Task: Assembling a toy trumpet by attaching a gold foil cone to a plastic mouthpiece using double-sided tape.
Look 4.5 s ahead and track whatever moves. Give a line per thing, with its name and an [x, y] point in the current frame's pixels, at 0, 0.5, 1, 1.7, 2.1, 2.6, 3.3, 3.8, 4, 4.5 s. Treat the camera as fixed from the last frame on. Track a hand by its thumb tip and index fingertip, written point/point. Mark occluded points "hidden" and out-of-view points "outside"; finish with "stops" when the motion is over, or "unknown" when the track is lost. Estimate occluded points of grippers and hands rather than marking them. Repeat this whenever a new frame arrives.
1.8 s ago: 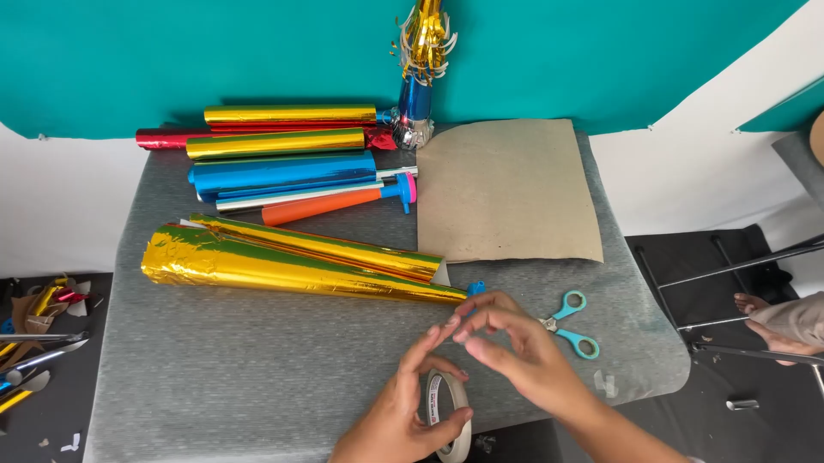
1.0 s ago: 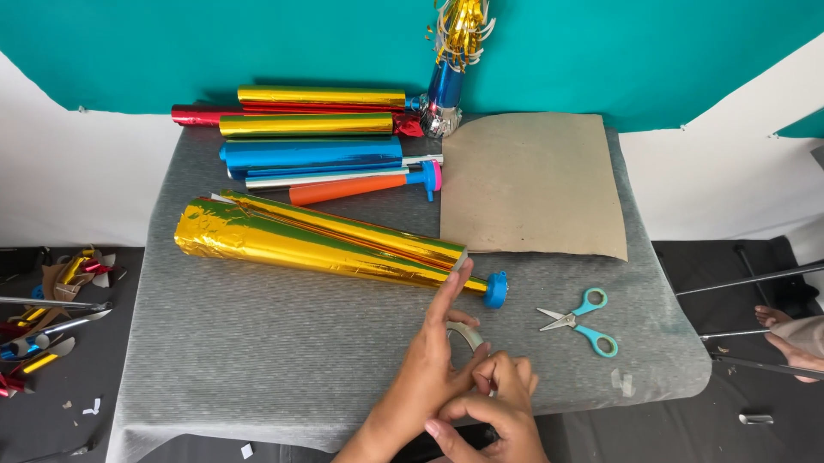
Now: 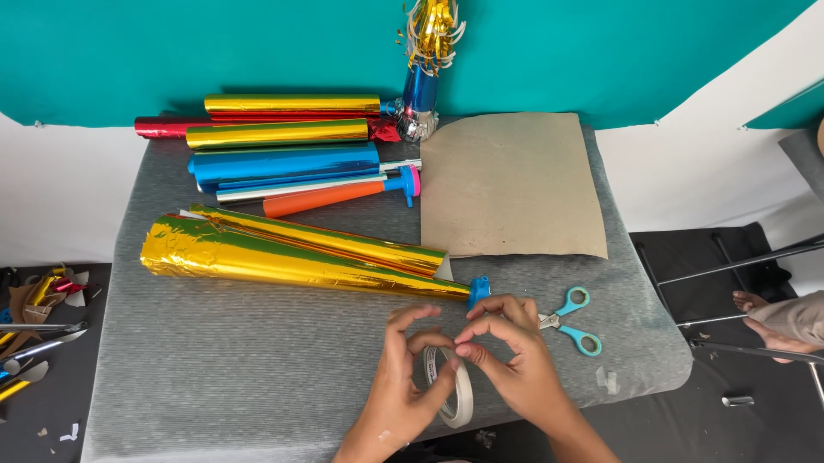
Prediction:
roll of tape: [448, 385] [445, 386] [447, 382] [453, 388] [450, 385] [460, 396] [458, 397] [458, 396] [457, 395] [456, 403]
teal-handled scissors: [564, 322] [564, 322] [564, 322] [564, 322] [567, 323] [531, 369] [511, 364] [514, 367] [513, 366] [516, 373]
left hand: [454, 362]/[433, 315] [445, 352]/[446, 349] [465, 376]/[450, 350] [469, 360]/[474, 340] [474, 382]/[471, 333] [477, 387]/[479, 342] [482, 389]/[484, 343] [481, 387]/[484, 340] [481, 389]/[484, 341] [479, 396]/[474, 321]
right hand: [458, 346]/[459, 343] [459, 341]/[454, 345] [467, 343]/[458, 352] [491, 320]/[493, 300] [588, 343]/[565, 307] [534, 423]/[548, 377] [520, 398]/[532, 370] [519, 419]/[543, 371] [520, 416]/[543, 375] [526, 423]/[545, 377]

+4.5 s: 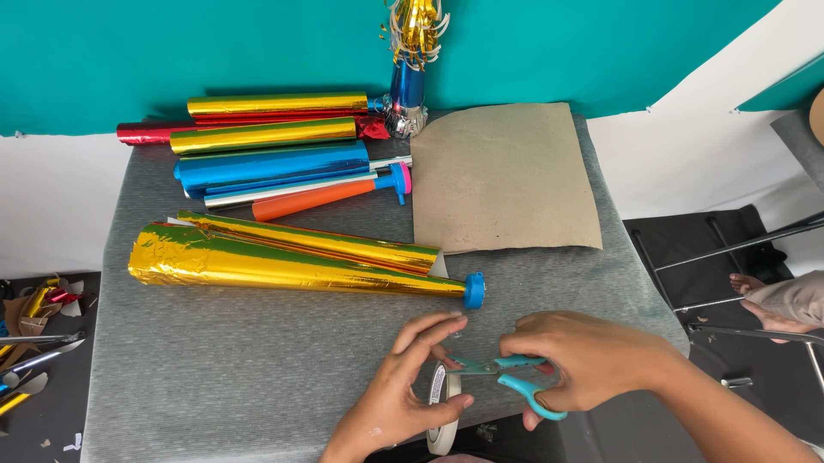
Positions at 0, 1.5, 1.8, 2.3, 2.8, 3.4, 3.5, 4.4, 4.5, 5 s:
roll of tape: [444, 406] [443, 406] [441, 407] [443, 407] [568, 325] [573, 314] stops
teal-handled scissors: [507, 372] [574, 321] stops
left hand: [470, 396]/[464, 321] [467, 409]/[440, 319] [466, 407]/[432, 321] [467, 411]/[430, 320] [393, 389]/[375, 313] [389, 406]/[395, 322] [360, 379]/[393, 313] [396, 327]/[330, 281] [396, 331]/[331, 289] [387, 327]/[391, 302]
right hand: [520, 421]/[538, 374] [454, 366]/[448, 364] [457, 366]/[455, 370] [457, 378]/[442, 336] [587, 305]/[574, 291] [460, 333]/[454, 322] [462, 329]/[454, 306] [441, 431]/[443, 423] [413, 422]/[424, 418] [429, 364]/[439, 338]

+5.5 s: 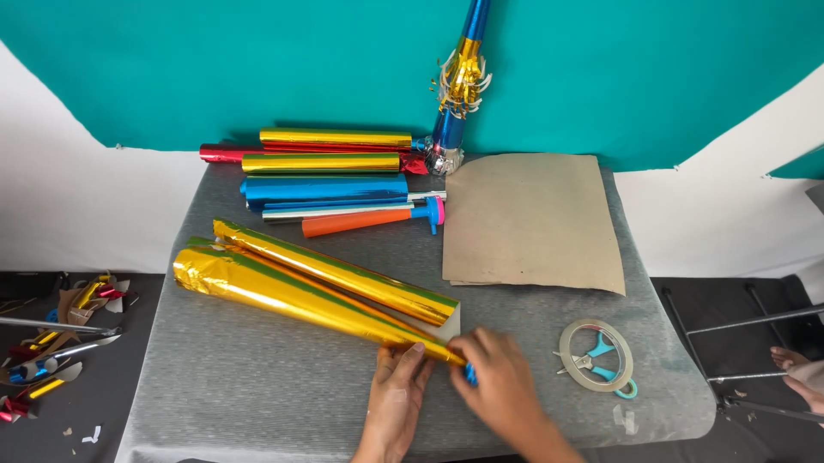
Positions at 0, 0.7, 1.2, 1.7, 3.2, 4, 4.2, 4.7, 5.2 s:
gold foil cone trumpet with blue mouthpiece: [318, 298] [349, 285] [347, 339] [353, 333] [312, 266] [349, 316] [342, 309] [312, 280] [319, 270]
left hand: [418, 346]/[407, 336] [454, 373]/[440, 391] [455, 362]/[457, 356] [459, 373]/[462, 374] [438, 353]/[417, 327] [444, 362]/[414, 325] [443, 363]/[421, 327] [444, 350]/[421, 317] [433, 342]/[411, 329]
right hand: [452, 366]/[452, 350] [473, 369]/[478, 350] [476, 385]/[475, 354] [470, 401]/[479, 383] [454, 387]/[455, 366] [480, 364]/[475, 365] [475, 372]/[474, 366] [458, 372]/[466, 360] [444, 377]/[466, 370]

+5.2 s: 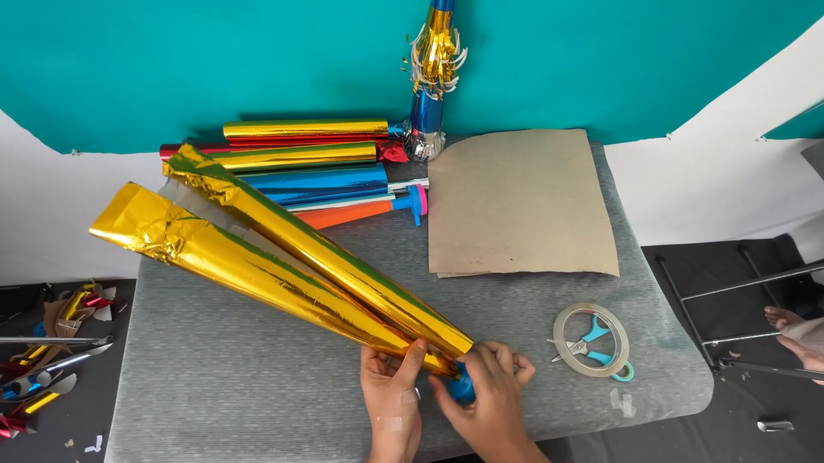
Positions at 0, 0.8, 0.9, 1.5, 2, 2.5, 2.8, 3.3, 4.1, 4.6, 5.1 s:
gold foil cone trumpet with blue mouthpiece: [296, 273] [319, 269] [326, 273] [317, 323] [335, 297] [312, 210] [308, 182] [339, 152] [345, 149] [321, 162] [340, 141]
left hand: [420, 340]/[398, 328] [435, 347]/[415, 325] [439, 348]/[418, 337] [440, 367]/[420, 359] [434, 362]/[425, 351] [422, 293]/[409, 275] [417, 251]/[405, 232] [424, 242]/[414, 222] [423, 245]/[426, 225] [425, 248]/[414, 227] [420, 258]/[428, 240]
right hand: [434, 375]/[456, 367] [476, 356]/[492, 376] [482, 341]/[475, 318] [469, 413]/[468, 393] [463, 404]/[460, 380] [440, 337]/[454, 304] [442, 284]/[444, 268] [428, 278]/[434, 262] [434, 280]/[442, 262] [433, 277]/[440, 260] [431, 290]/[434, 274]

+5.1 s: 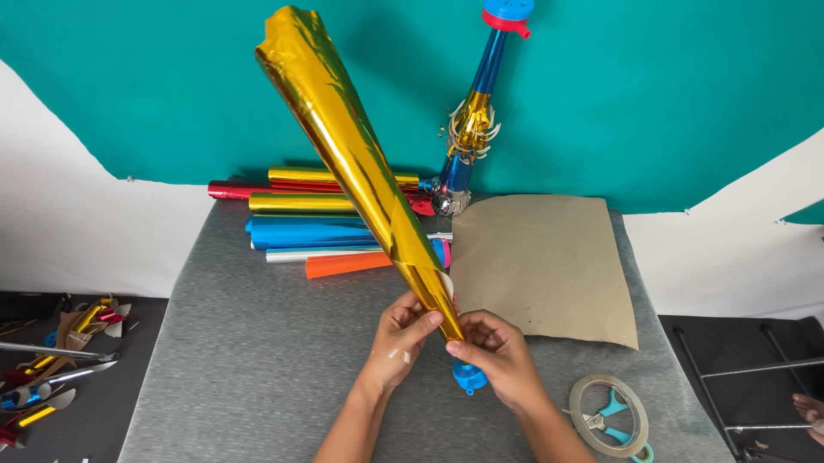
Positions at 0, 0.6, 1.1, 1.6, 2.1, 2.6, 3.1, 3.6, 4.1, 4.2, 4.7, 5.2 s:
gold foil cone trumpet with blue mouthpiece: [376, 195] [439, 206] [471, 227] [475, 239] [451, 251] [455, 271] [460, 285] [452, 286] [443, 277] [442, 277] [443, 273] [460, 285]
left hand: [441, 313]/[449, 296] [467, 348]/[473, 334] [488, 360]/[487, 333] [496, 361]/[487, 350] [479, 348]/[490, 340] [468, 331]/[474, 337] [465, 332]/[479, 315] [454, 325]/[462, 331] [453, 327]/[451, 334] [453, 327]/[450, 330] [458, 328]/[449, 332] [461, 328]/[460, 333]
right hand: [448, 345]/[451, 328] [492, 310]/[456, 278] [449, 302]/[444, 287] [453, 308]/[443, 295] [443, 329]/[438, 327] [498, 282]/[426, 320] [454, 308]/[436, 298] [453, 306]/[449, 273] [449, 395]/[456, 394] [452, 394]/[460, 401] [456, 403]/[464, 410] [478, 328]/[484, 333]

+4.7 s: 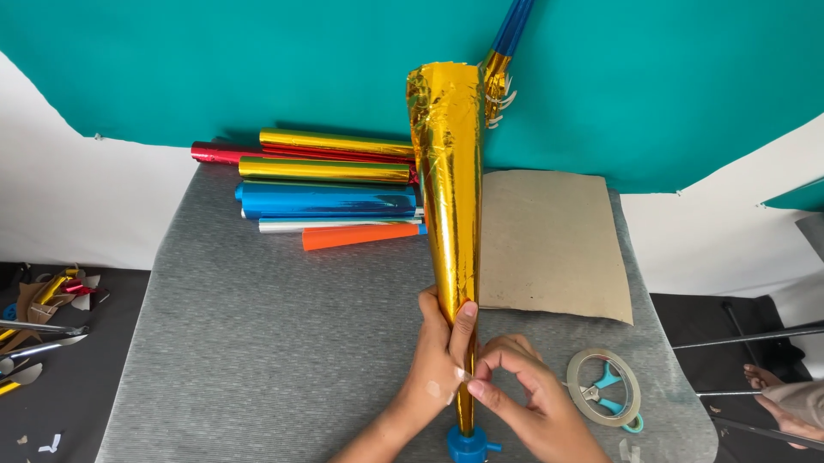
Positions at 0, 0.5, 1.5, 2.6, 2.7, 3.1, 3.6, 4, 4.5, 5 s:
gold foil cone trumpet with blue mouthpiece: [456, 247] [473, 260] [470, 264] [473, 269] [472, 267] [467, 264] [470, 268] [502, 289] [481, 264] [430, 312]
left hand: [473, 304]/[460, 308] [475, 304]/[470, 309] [478, 301]/[470, 303] [480, 304]/[470, 306] [479, 303]/[470, 303] [473, 301]/[464, 307] [475, 309]/[466, 311] [461, 345]/[490, 327] [400, 321]/[404, 268] [367, 330]/[388, 297]
right hand: [471, 379]/[478, 386] [497, 304]/[500, 310] [476, 299]/[489, 299] [471, 294]/[505, 251] [475, 285]/[500, 241] [461, 278]/[502, 241] [455, 295]/[504, 232] [506, 292]/[571, 228] [619, 280]/[707, 245] [530, 323]/[527, 291]

